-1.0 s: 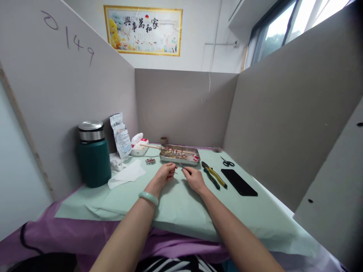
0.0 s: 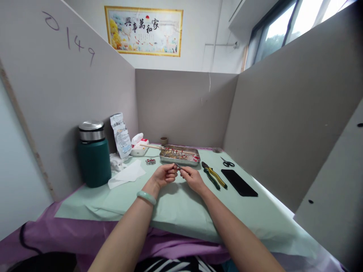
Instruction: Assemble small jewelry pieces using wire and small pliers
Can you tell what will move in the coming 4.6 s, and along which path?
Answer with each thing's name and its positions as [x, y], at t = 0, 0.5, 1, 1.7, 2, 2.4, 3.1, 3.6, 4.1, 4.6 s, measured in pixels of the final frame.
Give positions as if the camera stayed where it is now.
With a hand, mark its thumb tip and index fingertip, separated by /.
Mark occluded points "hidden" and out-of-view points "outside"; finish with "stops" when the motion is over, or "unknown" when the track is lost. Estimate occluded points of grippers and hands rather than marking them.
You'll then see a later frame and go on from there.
small wire jewelry piece with red beads: [178, 168] [177, 167] [177, 167] [177, 167] [177, 167] [176, 166] [176, 165] [178, 164] [171, 163] [175, 166]

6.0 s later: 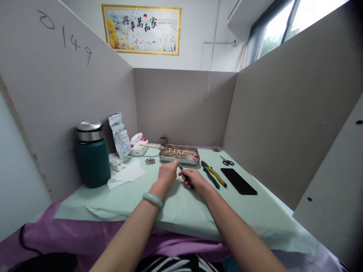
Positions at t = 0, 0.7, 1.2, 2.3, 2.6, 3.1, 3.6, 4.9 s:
small black-handled pliers: [185, 175] [186, 173] [182, 170] stops

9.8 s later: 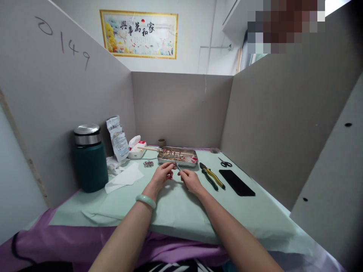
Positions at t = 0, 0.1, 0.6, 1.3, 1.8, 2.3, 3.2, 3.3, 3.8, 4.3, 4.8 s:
left hand: [174, 165]/[176, 164] [175, 165]/[177, 165] [176, 166]/[177, 166] [177, 166]/[176, 171] [173, 164]/[173, 163] [171, 164]/[170, 163] [177, 167]/[177, 168] [176, 165]/[177, 169] [176, 166]/[175, 171] [172, 163]/[173, 169] [174, 167]/[174, 172]

